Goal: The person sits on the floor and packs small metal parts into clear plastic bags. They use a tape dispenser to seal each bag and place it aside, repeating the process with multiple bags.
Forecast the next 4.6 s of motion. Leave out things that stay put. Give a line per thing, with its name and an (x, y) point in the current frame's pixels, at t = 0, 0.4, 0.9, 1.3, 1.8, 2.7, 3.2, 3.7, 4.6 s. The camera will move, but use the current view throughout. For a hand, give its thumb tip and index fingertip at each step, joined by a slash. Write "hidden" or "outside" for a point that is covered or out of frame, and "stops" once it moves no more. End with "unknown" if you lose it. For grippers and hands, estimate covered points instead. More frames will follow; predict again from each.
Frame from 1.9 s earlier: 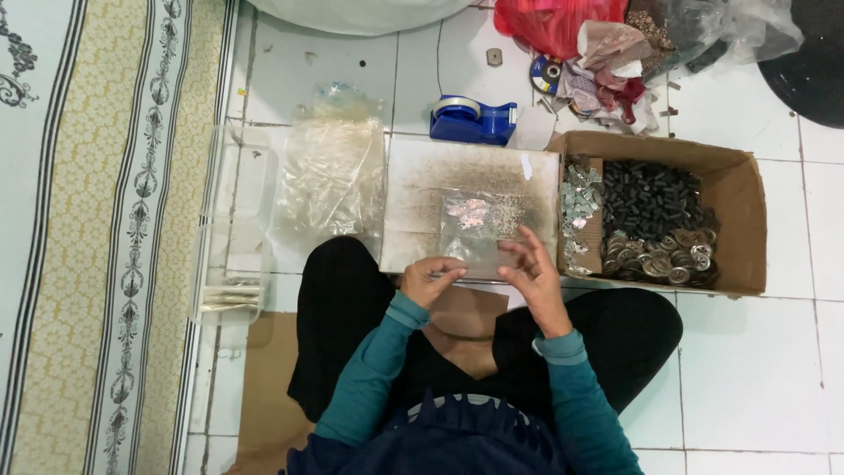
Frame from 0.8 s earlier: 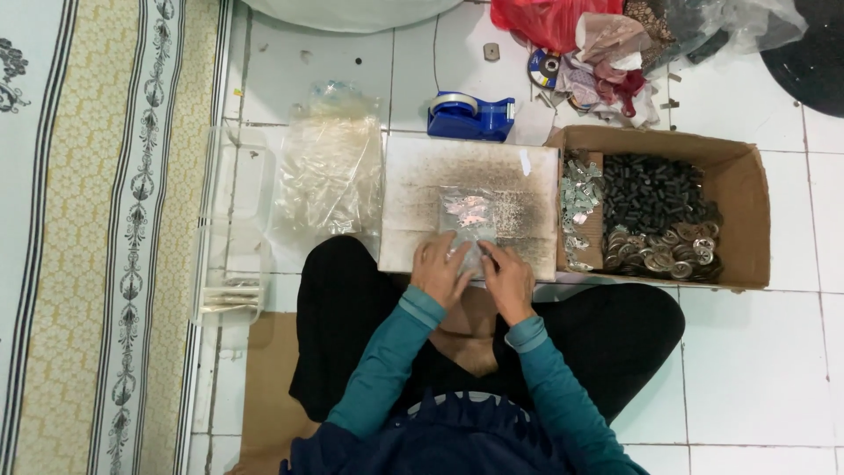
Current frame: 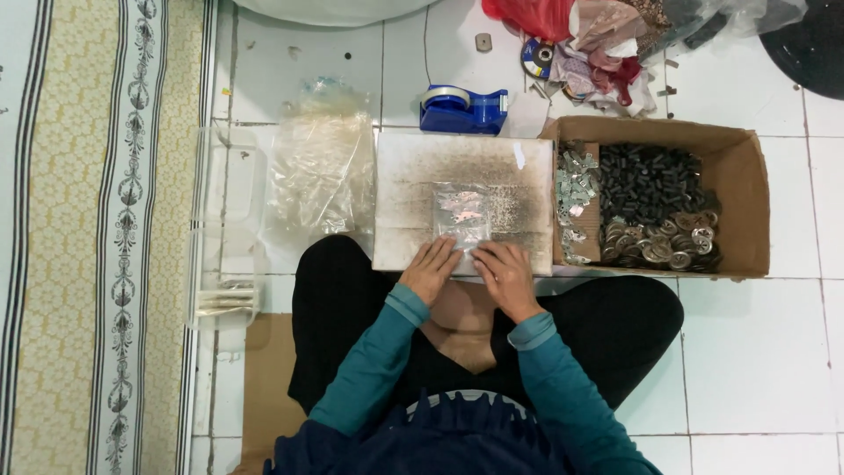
left hand: (453, 267)/(464, 248) (453, 265)/(456, 251) (441, 234)/(440, 233) (442, 235)/(454, 226) (447, 253)/(451, 240) (445, 241)/(438, 239) (443, 232)/(428, 235) (447, 238)/(448, 235) (439, 232)/(425, 238)
right hand: (472, 261)/(470, 250) (474, 260)/(476, 254) (476, 236)/(484, 234) (477, 232)/(484, 227) (484, 237)/(480, 233) (482, 240)/(484, 239) (480, 236)/(491, 239) (483, 239)/(483, 234) (483, 232)/(491, 232)

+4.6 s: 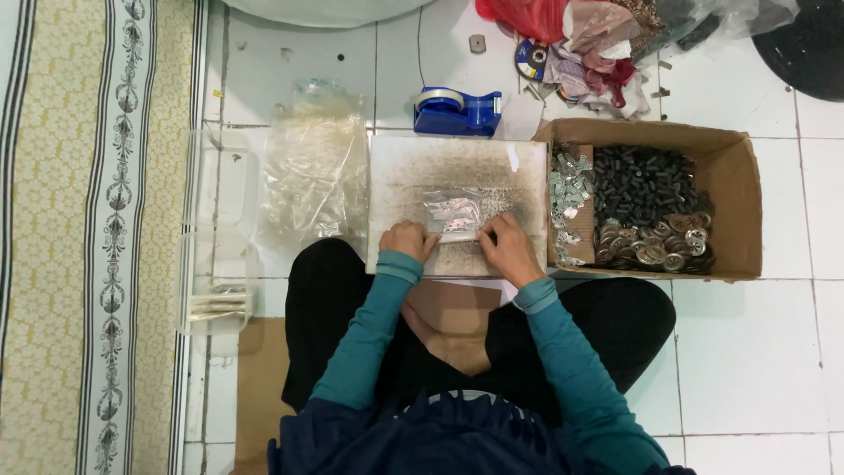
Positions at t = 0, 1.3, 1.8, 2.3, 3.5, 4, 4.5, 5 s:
left hand: (434, 235)/(421, 241) (435, 225)/(423, 229) (431, 223)/(424, 222) (454, 248)/(462, 228) (466, 262)/(456, 232) (457, 263)/(450, 228) stops
right hand: (478, 235)/(486, 235) (477, 226)/(483, 230) (475, 225)/(486, 228) (474, 223)/(485, 227) (493, 110)/(488, 103) (483, 106)/(485, 104) (479, 106)/(480, 107) (502, 101)/(508, 82)

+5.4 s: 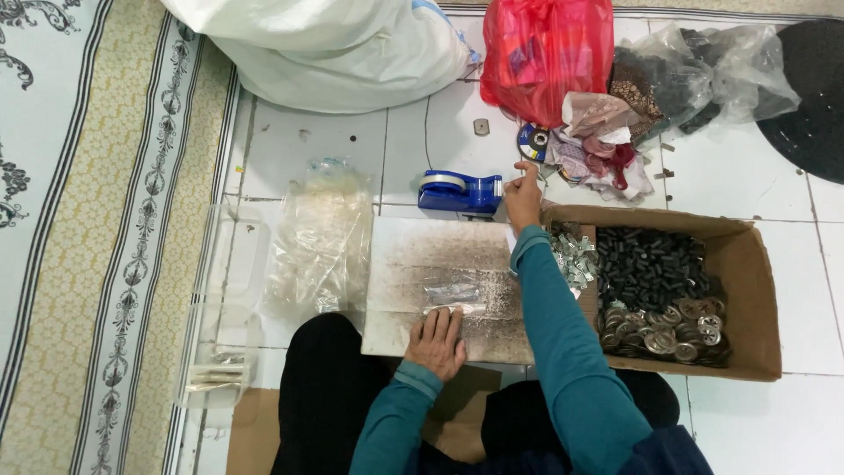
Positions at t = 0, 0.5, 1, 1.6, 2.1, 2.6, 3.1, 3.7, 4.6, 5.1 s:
clear plastic bag of metal parts: (452, 297) (452, 295) (455, 297) (445, 299) (446, 297) (446, 300) (449, 296) (467, 301) (271, 319) (227, 351)
left hand: (463, 339)/(460, 309) (463, 339)/(460, 309) (464, 340)/(462, 309) (467, 333)/(462, 303) (469, 333)/(463, 310) (470, 334)/(463, 317) (468, 334)/(466, 307) (464, 320)/(466, 307) (262, 302)/(263, 305) (220, 336)/(217, 341)
right hand: (508, 185)/(517, 167) (507, 192)/(515, 173) (515, 185)/(528, 162) (465, 301)/(444, 256) (470, 298)/(443, 262) (468, 296)/(435, 257) (468, 300)/(463, 236) (482, 313)/(485, 310) (284, 314)/(290, 309) (234, 342)/(235, 340)

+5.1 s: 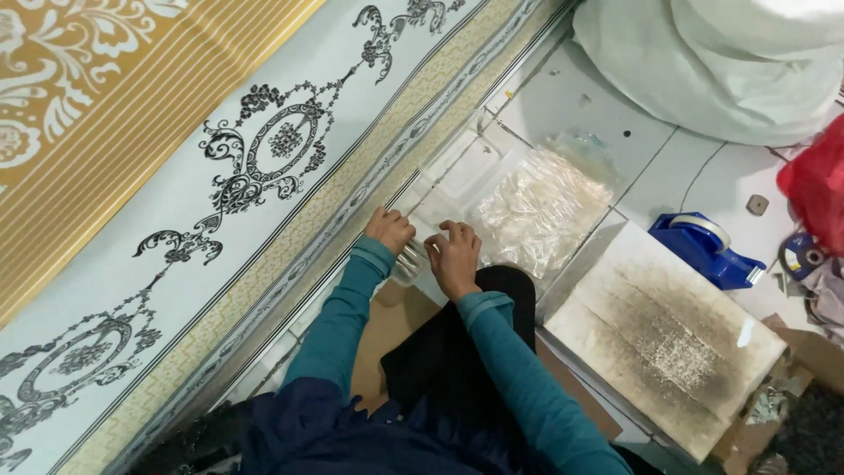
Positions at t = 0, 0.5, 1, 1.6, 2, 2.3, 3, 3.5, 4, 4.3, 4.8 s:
clear plastic bag of metal parts: (417, 248) (417, 251) (399, 256) stops
flat silver metal plate: hidden hidden hidden hidden hidden hidden hidden (763, 456) (704, 389) (687, 345) (691, 340)
left hand: (407, 229)/(406, 233) (397, 242)/(400, 241) (570, 285)/(590, 284) (709, 433)/(723, 436) (713, 419)/(709, 420) (682, 406)/(675, 398) (703, 404)/(704, 403) (724, 433)/(723, 424) (655, 363)/(646, 353) (646, 320)/(641, 312) (683, 340)/(696, 331)
right hand: (427, 245)/(429, 244) (427, 253)/(429, 253) (612, 308)/(607, 297) (779, 474)/(778, 465) (732, 445)/(736, 434) (722, 444)/(725, 427) (724, 442)/(725, 429) (762, 443)/(757, 437) (702, 385)/(705, 377) (691, 333)/(687, 321) (723, 371)/(724, 356)

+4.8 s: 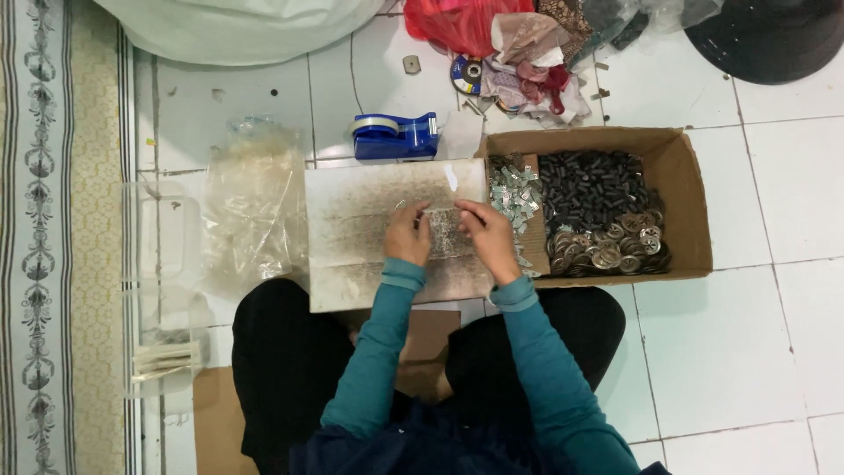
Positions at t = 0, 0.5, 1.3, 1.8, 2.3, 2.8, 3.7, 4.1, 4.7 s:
flat silver metal plate: hidden hidden hidden hidden hidden (527, 226) (426, 232) (410, 235) (411, 232)
left hand: (423, 217)/(427, 202) (510, 254)/(509, 260) (506, 245)/(503, 246) (507, 248)/(505, 254) (509, 241)/(514, 234) (509, 220)/(519, 203) (411, 223)/(408, 229) (403, 227)/(401, 227) (438, 213)/(437, 207)
right hand: (464, 215)/(457, 204) (527, 247)/(530, 242) (531, 249)/(527, 246) (531, 255)/(524, 256) (528, 252)/(523, 250) (536, 233)/(531, 227) (437, 232)/(437, 230) (416, 233)/(418, 235) (474, 219)/(478, 214)

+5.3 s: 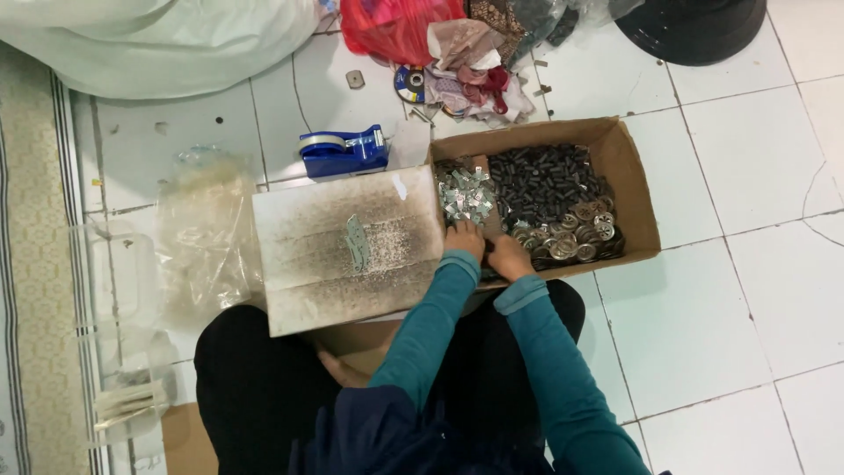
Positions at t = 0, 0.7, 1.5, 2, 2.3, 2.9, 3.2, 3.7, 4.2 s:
flat silver metal plate: hidden (485, 236) (381, 281) (370, 279) (372, 280) (365, 279) stops
left hand: (473, 241)/(471, 230) (468, 234)/(469, 232) (372, 279)/(368, 280) (360, 273)/(352, 274) (363, 264)/(355, 262) (469, 253)/(469, 256) (468, 246)/(465, 246) (470, 243)/(468, 250) (472, 240)/(477, 236)
right hand: (492, 250)/(493, 249) (489, 243)/(484, 236) (392, 293)/(391, 286) (378, 286)/(383, 283) (385, 283)/(391, 276) (491, 253)/(488, 249) (489, 258)/(487, 262) (491, 263)/(489, 266) (486, 253)/(487, 248)

